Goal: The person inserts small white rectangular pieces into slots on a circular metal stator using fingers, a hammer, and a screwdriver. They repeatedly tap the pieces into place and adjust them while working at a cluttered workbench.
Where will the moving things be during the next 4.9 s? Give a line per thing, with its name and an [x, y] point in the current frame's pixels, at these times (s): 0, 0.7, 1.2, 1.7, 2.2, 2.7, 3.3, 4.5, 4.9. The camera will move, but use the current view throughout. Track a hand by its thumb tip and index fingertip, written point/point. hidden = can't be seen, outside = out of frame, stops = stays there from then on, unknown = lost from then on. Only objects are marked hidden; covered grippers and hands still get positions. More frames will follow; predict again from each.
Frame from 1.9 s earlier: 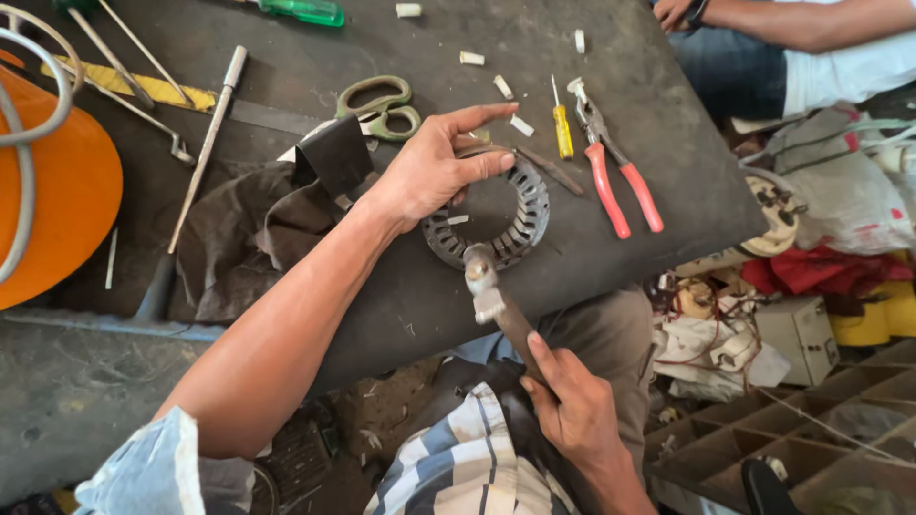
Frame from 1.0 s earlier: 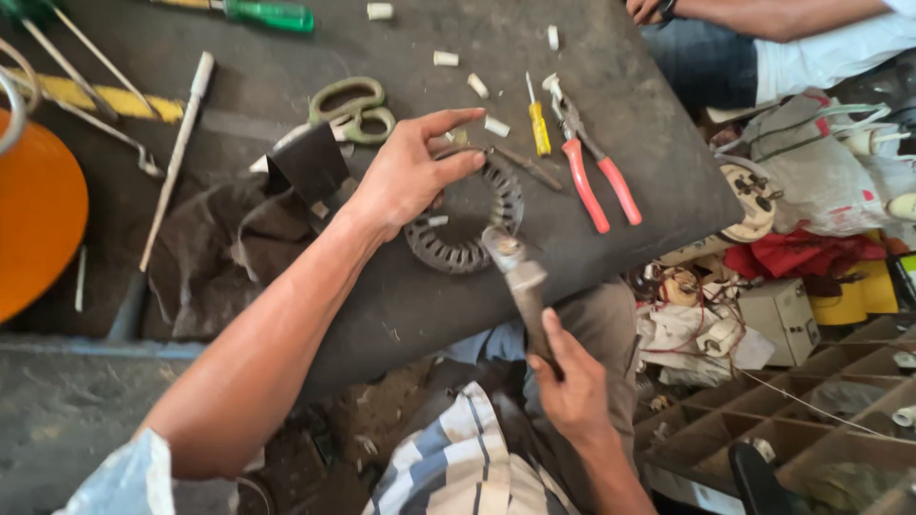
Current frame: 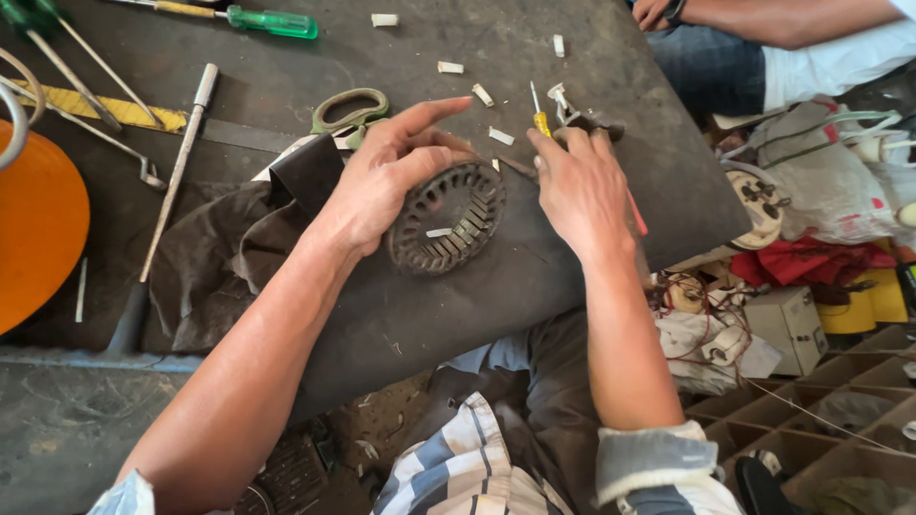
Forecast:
round slotted metal stator: [447, 217] [453, 221] [469, 239] [450, 226] [442, 213] [442, 214] [442, 208] [440, 204] [438, 201]
small yellow screwdriver: [541, 120] [572, 188] [537, 300] [497, 299] [512, 304] [517, 274] [552, 262] [531, 241] [531, 241]
short dark metal file: [518, 167] [518, 167] [518, 167] [518, 167] [518, 167] [518, 167] [518, 167] [518, 167] [531, 145]
left hand: [447, 160]/[468, 106] [456, 208]/[514, 119] [488, 246]/[549, 181] [468, 219]/[519, 166] [451, 183]/[498, 127] [450, 191]/[497, 120] [439, 130]/[487, 106] [432, 108]/[488, 110] [410, 90]/[470, 108]
right hand: [538, 162]/[533, 132] [569, 191]/[581, 178] [532, 300]/[537, 284] [488, 309]/[488, 275] [504, 305]/[502, 275] [500, 275]/[509, 256] [545, 262]/[553, 240] [534, 219]/[536, 189] [531, 162]/[532, 138]

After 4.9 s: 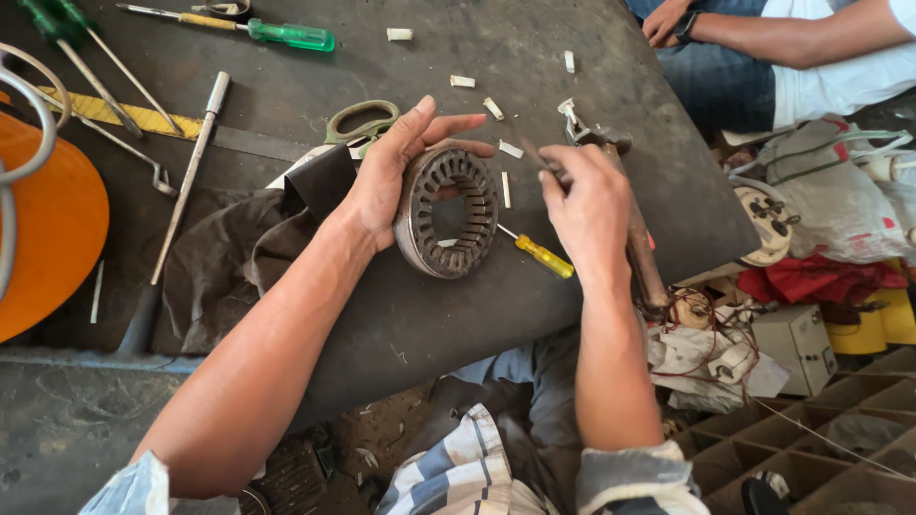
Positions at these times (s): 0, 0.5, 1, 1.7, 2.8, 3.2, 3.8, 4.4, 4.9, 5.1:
short dark metal file: [541, 160] [417, 218] [439, 169] hidden hidden hidden hidden hidden [536, 239] [522, 234]
left hand: [422, 102]/[481, 121] [413, 97]/[482, 123] [396, 89]/[480, 116] [398, 91]/[480, 113] [401, 92]/[483, 118] [404, 89]/[485, 116] [405, 92]/[484, 116] [414, 92]/[488, 111] [469, 147]/[480, 138] [472, 178]/[471, 140]
right hand: [539, 175]/[541, 151] [435, 234]/[423, 208] [451, 191]/[434, 165] [465, 203]/[445, 177] [462, 177]/[448, 163] [462, 189]/[445, 175] [462, 186]/[441, 179] [461, 194]/[437, 186] [549, 243]/[553, 232] [545, 245]/[538, 230]

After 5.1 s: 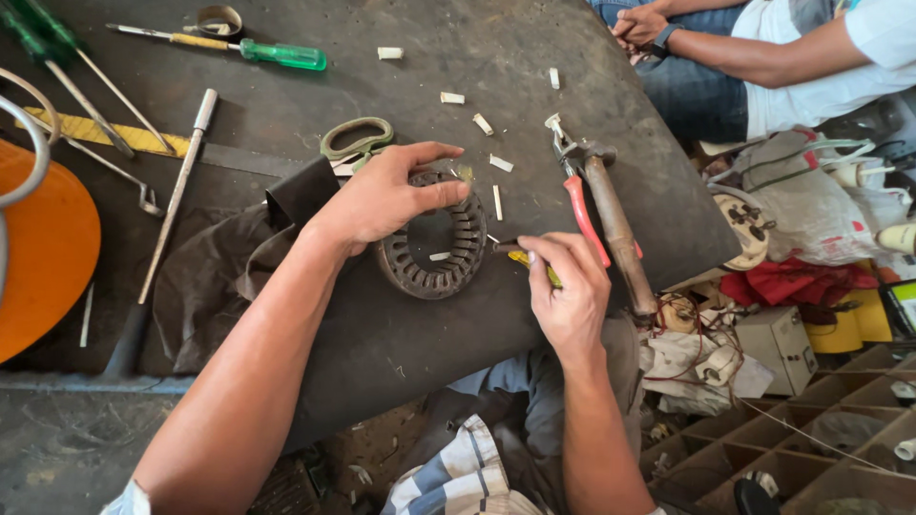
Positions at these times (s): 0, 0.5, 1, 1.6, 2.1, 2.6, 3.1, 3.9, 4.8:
short dark metal file: [515, 246] [524, 235] [494, 236] [487, 231] [481, 260] [488, 207] [484, 220] [495, 221] [570, 248]
left hand: [463, 192]/[460, 154] [459, 191]/[473, 143] [450, 186]/[462, 143] [453, 183]/[464, 148] [449, 182]/[459, 149] [448, 179]/[458, 149] [449, 182]/[458, 148] [448, 181]/[458, 148] [447, 206]/[444, 158]
right hand: [535, 255]/[528, 241] [530, 249]/[532, 224] [502, 258]/[490, 229] [503, 242]/[501, 226] [494, 268]/[492, 253] [489, 215]/[499, 190] [483, 222]/[497, 191] [492, 223]/[505, 198] [564, 251]/[573, 244]

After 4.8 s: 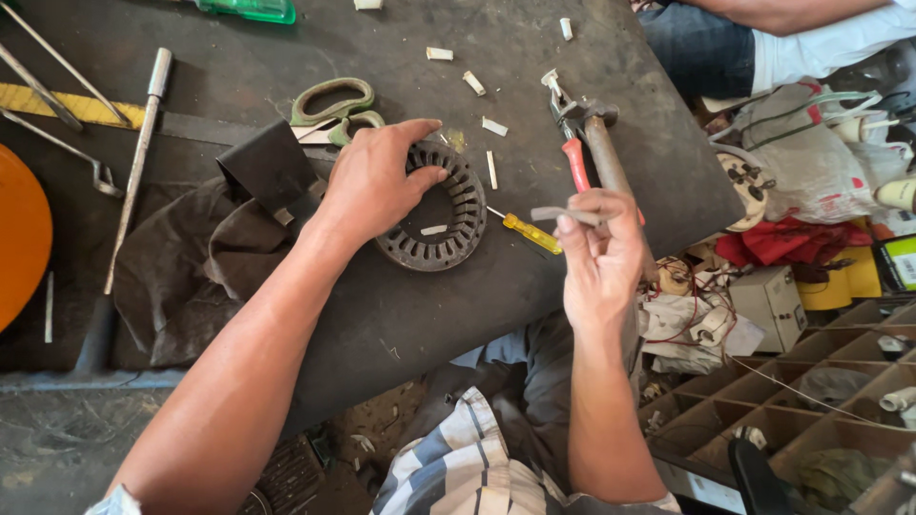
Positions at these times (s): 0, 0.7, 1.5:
short dark metal file: [568, 216] [502, 235] [501, 246]
right hand: [562, 218]/[572, 212] [504, 248]/[508, 214] [499, 259]/[480, 232]

